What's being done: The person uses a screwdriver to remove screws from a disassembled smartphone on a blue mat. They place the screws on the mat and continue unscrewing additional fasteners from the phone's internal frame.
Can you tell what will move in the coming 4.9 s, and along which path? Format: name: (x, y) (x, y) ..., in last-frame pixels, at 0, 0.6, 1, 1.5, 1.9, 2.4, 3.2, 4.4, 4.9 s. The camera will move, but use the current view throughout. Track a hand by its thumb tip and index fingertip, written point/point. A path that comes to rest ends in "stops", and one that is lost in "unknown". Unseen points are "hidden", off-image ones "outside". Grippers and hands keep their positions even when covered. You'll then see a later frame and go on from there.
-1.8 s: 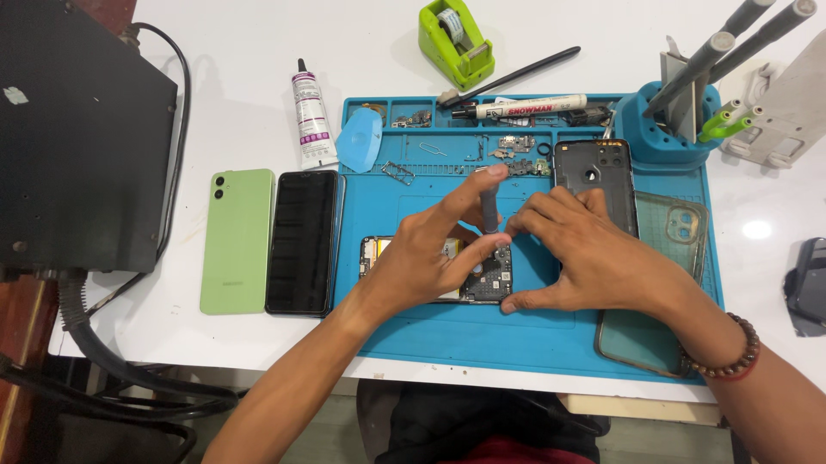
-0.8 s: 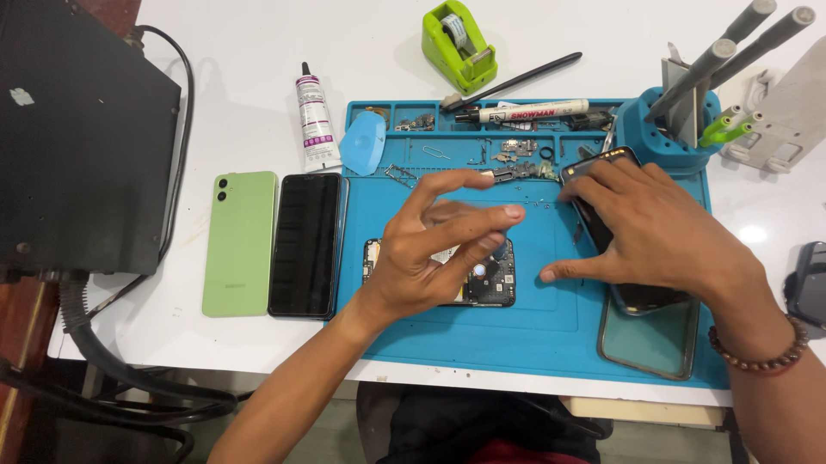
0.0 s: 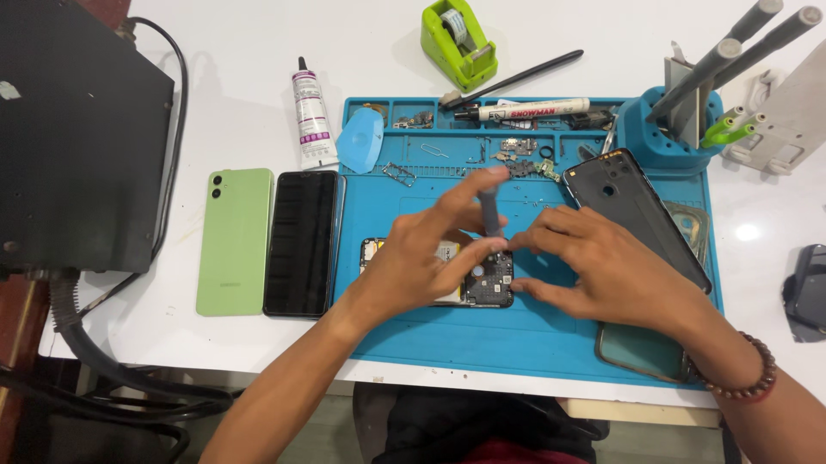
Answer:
grey precision screwdriver: (490, 217) (498, 214) (511, 235) (506, 240) (513, 243) (506, 238) (505, 234) (516, 260) (505, 246)
left hand: (502, 252)/(498, 167) (509, 252)/(497, 165) (506, 273)/(521, 196) (506, 248)/(523, 221) (517, 251)/(533, 228) (510, 279)/(511, 211) (518, 273)/(514, 186) (511, 272)/(526, 249) (511, 281)/(526, 203)
right hand: (520, 291)/(514, 250) (543, 229)/(523, 204) (536, 229)/(533, 199) (532, 255)/(527, 227) (527, 287)/(519, 250) (526, 288)/(526, 259) (542, 236)/(524, 203) (529, 297)/(516, 264) (525, 300)/(520, 273)

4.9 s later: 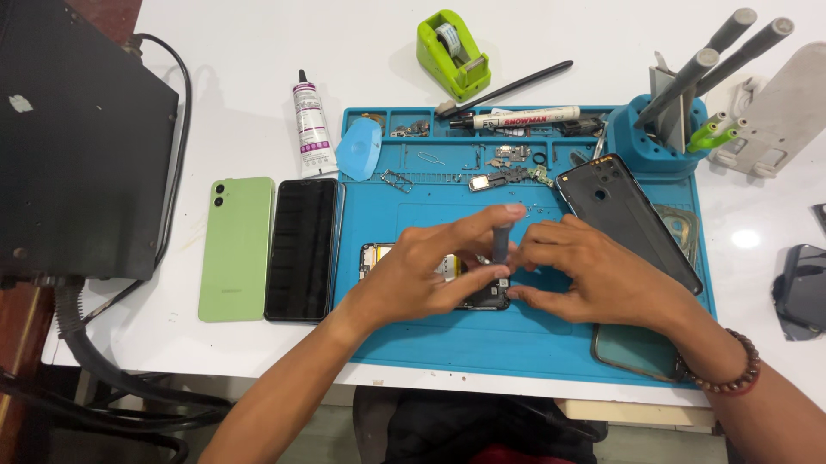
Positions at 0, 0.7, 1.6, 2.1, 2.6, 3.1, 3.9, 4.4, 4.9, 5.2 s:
grey precision screwdriver: (501, 245) (450, 235) (474, 266) (473, 271) (474, 273) (452, 245) (466, 250) (456, 247) (451, 226) (435, 209)
left hand: (506, 279)/(520, 202) (466, 273)/(449, 187) (470, 320)/(480, 262) (471, 290)/(480, 264) (478, 291)/(488, 257) (465, 272)/(447, 206) (482, 284)/(479, 225) (453, 253)/(458, 229) (471, 259)/(444, 181) (456, 235)/(418, 170)
right hand: (522, 299)/(516, 272) (533, 243)/(517, 210) (516, 264)/(505, 238) (501, 309)/(495, 276) (484, 311)/(482, 281) (497, 289)/(493, 274) (507, 270)/(503, 245) (492, 289)/(484, 265) (488, 289)/(482, 259) (513, 253)/(507, 237)

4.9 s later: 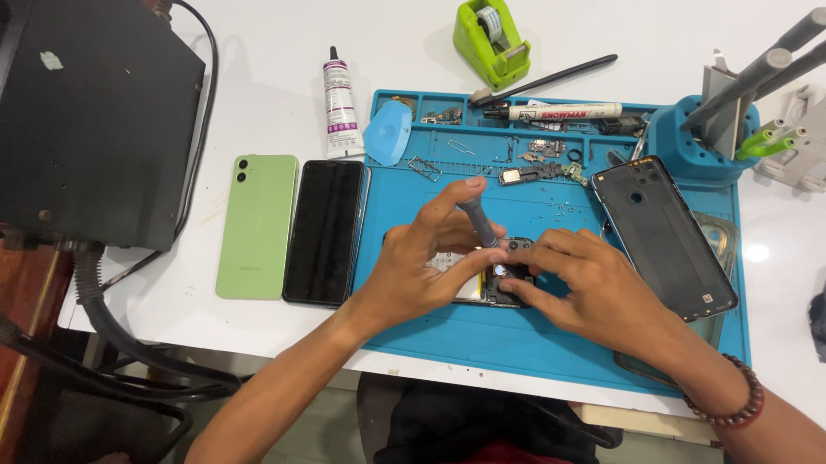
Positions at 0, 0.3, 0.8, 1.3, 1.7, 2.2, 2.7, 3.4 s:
grey precision screwdriver: (481, 226) (465, 206) (474, 209) (474, 208) (482, 217) (515, 256) (522, 267) (526, 276)
left hand: (498, 261)/(479, 178) (484, 235)/(451, 165) (490, 237)/(472, 172) (493, 241)/(454, 163) (500, 255)/(466, 166) (520, 298)/(521, 213) (522, 307)/(531, 235) (522, 308)/(541, 244)
right hand: (511, 291)/(506, 260) (539, 256)/(534, 239) (543, 252)/(538, 218) (519, 271)/(520, 241) (556, 239)/(548, 211) (537, 325)/(524, 250) (533, 322)/(523, 259) (533, 321)/(521, 264)

